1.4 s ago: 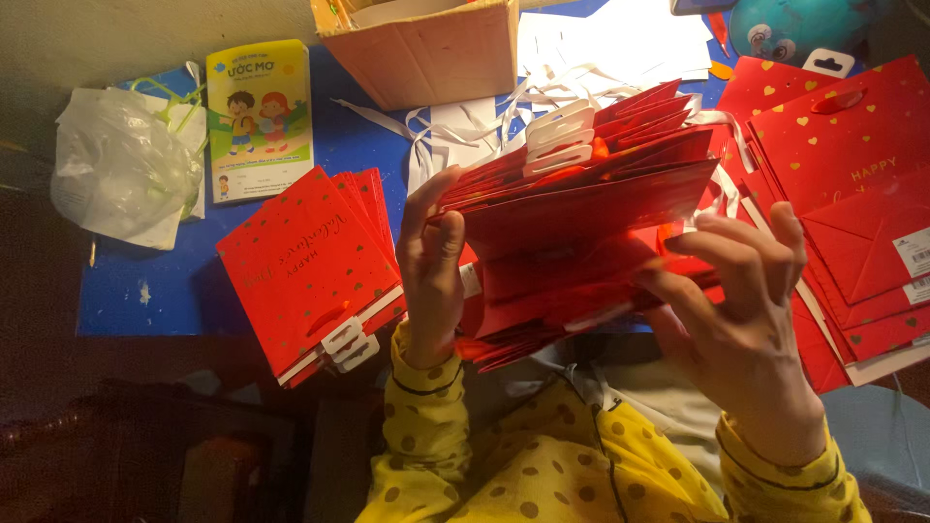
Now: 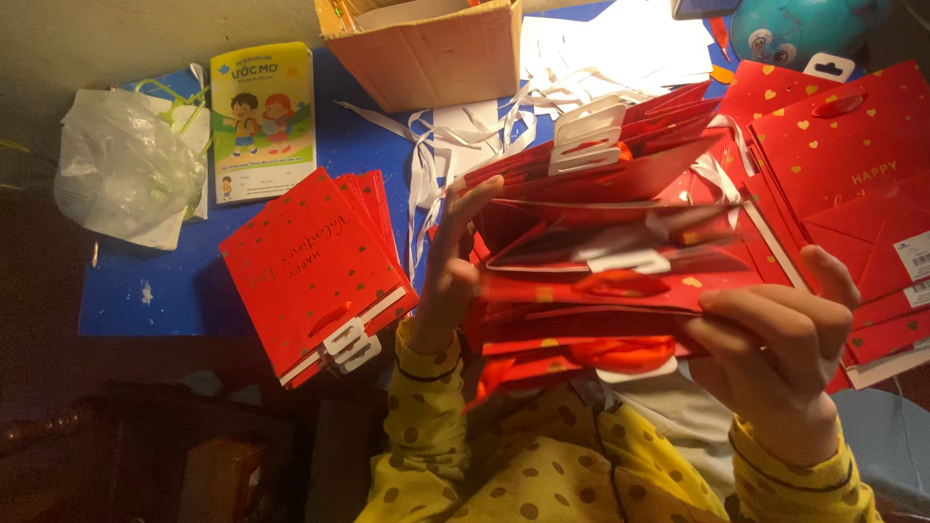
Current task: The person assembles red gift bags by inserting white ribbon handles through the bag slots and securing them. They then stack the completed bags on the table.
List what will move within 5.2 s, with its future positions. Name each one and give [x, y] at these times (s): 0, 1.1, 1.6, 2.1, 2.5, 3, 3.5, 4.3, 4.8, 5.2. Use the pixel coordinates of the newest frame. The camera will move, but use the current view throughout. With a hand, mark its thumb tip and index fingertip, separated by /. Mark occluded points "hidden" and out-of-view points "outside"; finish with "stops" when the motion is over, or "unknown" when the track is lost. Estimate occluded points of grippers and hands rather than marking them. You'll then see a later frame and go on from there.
thick stack of red gift bags: [596, 247] [606, 226] [615, 234] [613, 219] [627, 184] [627, 168] [634, 183] [633, 185] [634, 186] [660, 222]
left hand: [505, 271]/[490, 186] [493, 218]/[473, 174] [532, 305]/[488, 223] [546, 278]/[489, 203] [558, 243]/[539, 205] [543, 228]/[520, 186] [576, 289]/[515, 189] [581, 281]/[561, 224] [578, 287]/[561, 231] [593, 285]/[504, 193]
right hand: [671, 314]/[696, 327] [688, 269]/[736, 221] [681, 260]/[707, 190] [634, 254]/[682, 218] [611, 265]/[629, 219] [590, 295]/[596, 250] [549, 318]/[593, 265] [682, 307]/[692, 254] [651, 290]/[677, 208] [667, 277]/[720, 155]

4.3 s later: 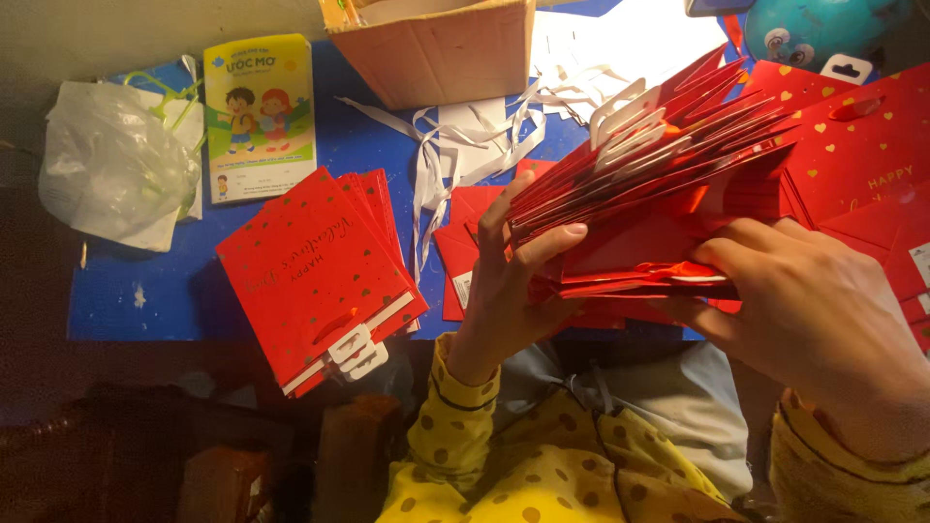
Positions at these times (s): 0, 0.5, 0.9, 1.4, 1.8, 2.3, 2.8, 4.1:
thick stack of red gift bags: [647, 189] [649, 190] [676, 228] [669, 231] [661, 266] [669, 255] [291, 237] [303, 286]
small stack of red Valentine's gift bags: [552, 244] [552, 244] [552, 244] [552, 244] [552, 244] [552, 244] [552, 244] [588, 242]
left hand: [591, 287]/[575, 230] [588, 293]/[574, 236] [603, 291]/[515, 197] [607, 296]/[538, 198] [588, 292]/[587, 224] [622, 289]/[640, 244] [303, 479]/[289, 504] [624, 325]/[622, 250]
right hand: [692, 313]/[702, 258] [663, 296]/[693, 214] [681, 284]/[744, 162] [687, 275]/[700, 248] [677, 318]/[673, 241] [724, 265]/[755, 192] [429, 302]/[442, 289] [683, 289]/[701, 253]

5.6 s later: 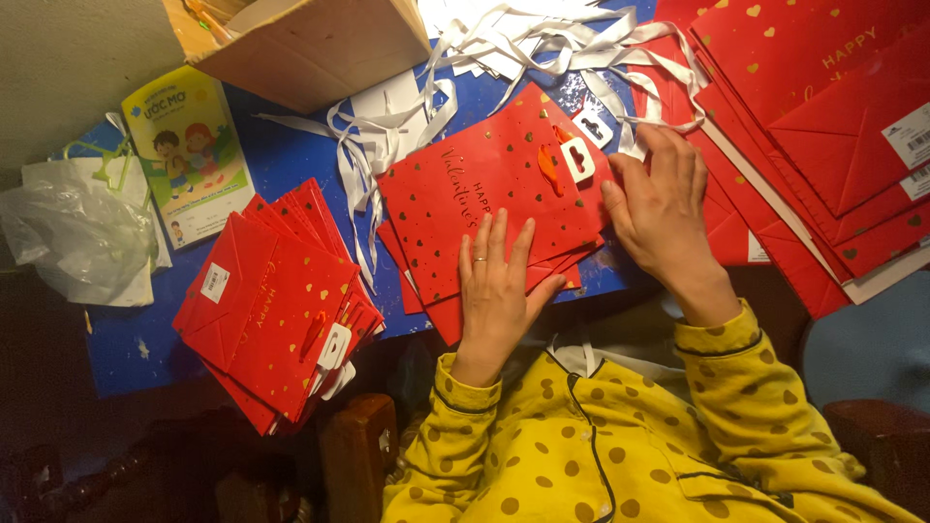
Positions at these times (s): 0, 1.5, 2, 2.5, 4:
small stack of red Valentine's gift bags: [487, 196] [464, 221] [452, 224] [536, 260] [526, 253]
left hand: [562, 278]/[526, 220] [470, 261]/[471, 240] [515, 278]/[507, 243] [474, 312]/[438, 305] [548, 330]/[494, 250]
right hand: [603, 189]/[614, 159] [620, 228]/[607, 192] [581, 233]/[544, 208] [597, 225]/[623, 152] [640, 235]/[656, 247]

